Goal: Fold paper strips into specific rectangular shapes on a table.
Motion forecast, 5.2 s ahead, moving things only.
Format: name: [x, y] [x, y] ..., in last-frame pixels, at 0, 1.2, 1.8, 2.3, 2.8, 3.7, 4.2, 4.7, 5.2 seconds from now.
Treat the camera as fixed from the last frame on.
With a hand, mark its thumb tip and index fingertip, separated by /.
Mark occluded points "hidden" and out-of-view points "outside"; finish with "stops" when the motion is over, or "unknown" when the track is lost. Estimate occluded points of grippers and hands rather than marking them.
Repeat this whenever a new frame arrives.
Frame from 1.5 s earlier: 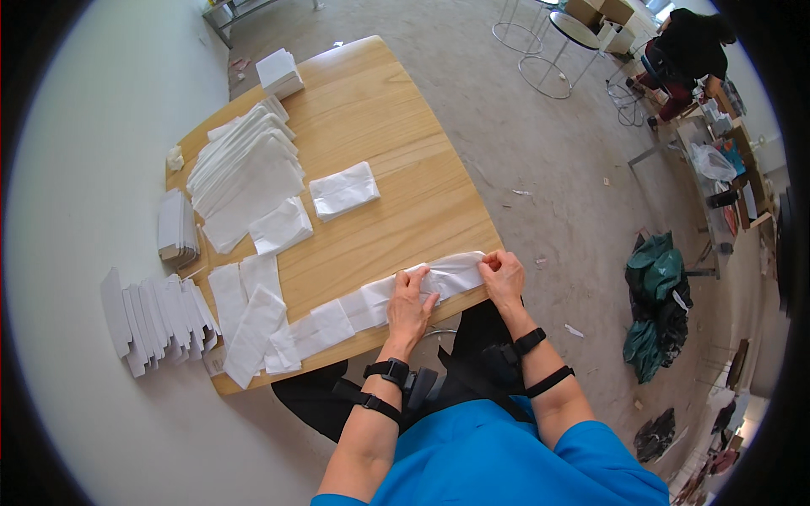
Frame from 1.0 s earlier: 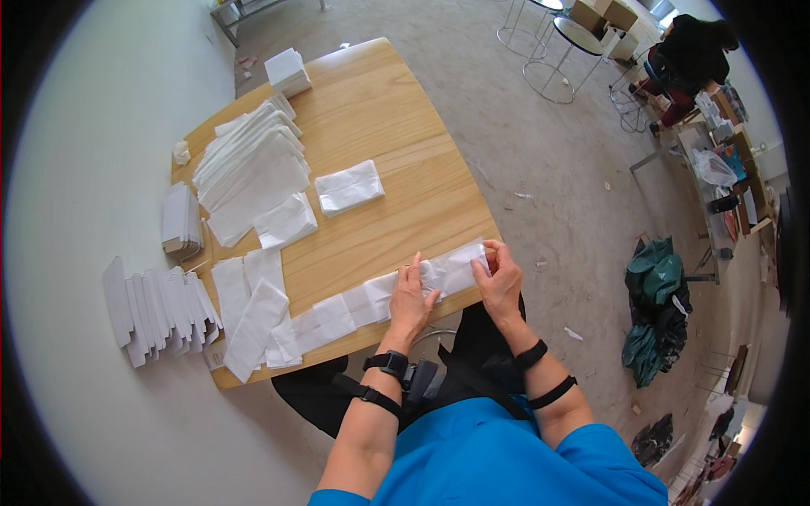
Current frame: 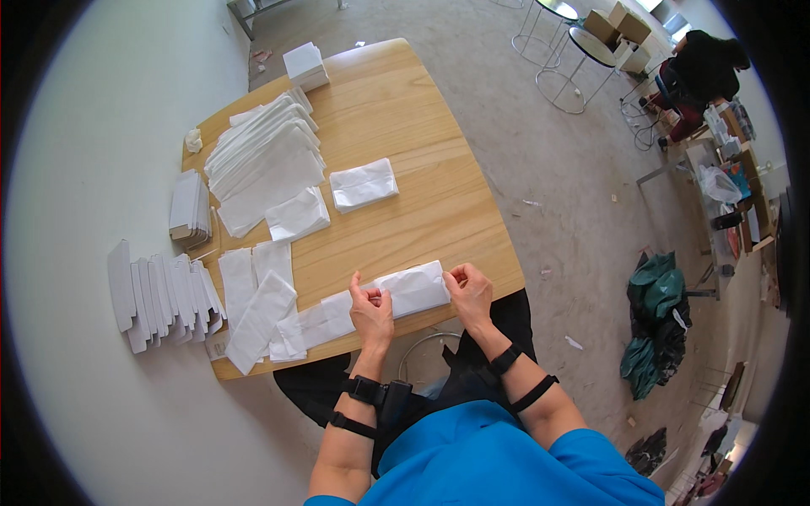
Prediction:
long white paper strip: [380, 301] [377, 301] [377, 300] [375, 302] [376, 299] [375, 304] [419, 285] [427, 280] [428, 280]
left hand: [386, 290]/[357, 273] [386, 294]/[363, 273] [386, 293]/[365, 273] [389, 278]/[402, 283] [324, 323]/[316, 320] [404, 329]/[396, 321] [399, 329]/[364, 301] [394, 326]/[377, 293] [375, 325]/[384, 292]
right hand: [448, 273]/[454, 277] [443, 274]/[451, 279] [442, 272]/[451, 276] [432, 267]/[430, 273] [464, 270]/[462, 275] [394, 300]/[390, 298] [467, 258]/[463, 255] [480, 255]/[477, 252] [483, 255]/[481, 253]

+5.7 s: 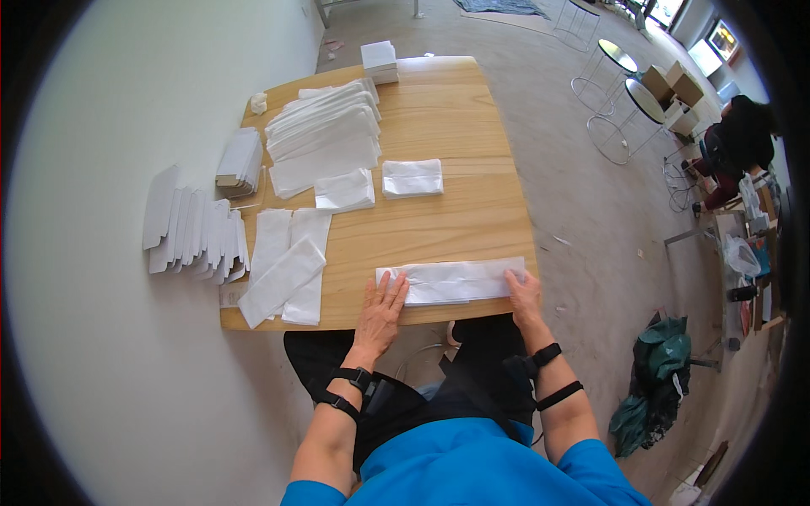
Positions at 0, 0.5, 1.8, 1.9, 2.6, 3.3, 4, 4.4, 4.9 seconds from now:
long white paper strip: [452, 282] [453, 281] [460, 278] [460, 278] [456, 281] [459, 281] [461, 280] [445, 279] [435, 282]
left hand: [393, 309]/[406, 281] [392, 309]/[390, 281] [435, 305]/[435, 299] [438, 307]/[439, 300] [407, 289]/[407, 278] [408, 289]/[407, 280] [456, 293]/[453, 268] [445, 274]/[441, 266] [414, 276]/[396, 259]
right hand: [507, 272]/[506, 271] [430, 280]/[428, 272] [438, 273]/[440, 284] [442, 275]/[446, 285] [453, 274]/[461, 279] [528, 283]/[533, 278] [519, 283]/[524, 283] [484, 278]/[494, 263] [477, 284]/[479, 289]

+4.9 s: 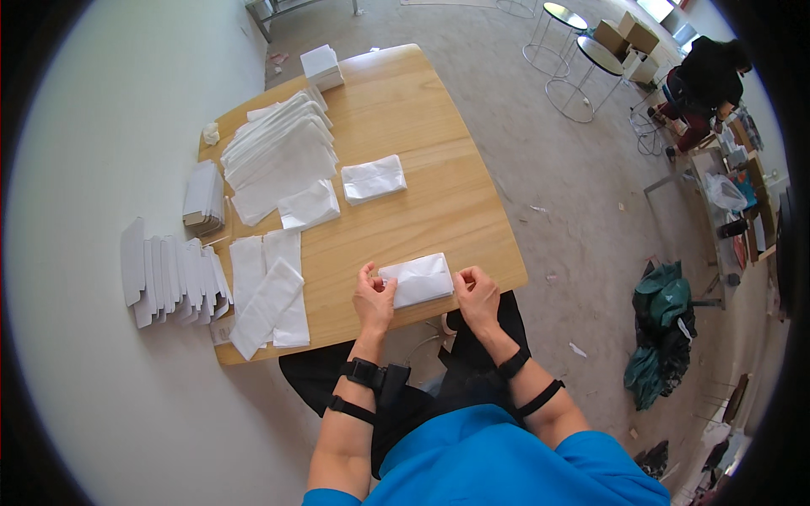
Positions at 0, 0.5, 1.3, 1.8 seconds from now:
left hand: [394, 278]/[372, 265] [394, 280]/[375, 264] [386, 288]/[364, 279] [402, 286]/[388, 283]

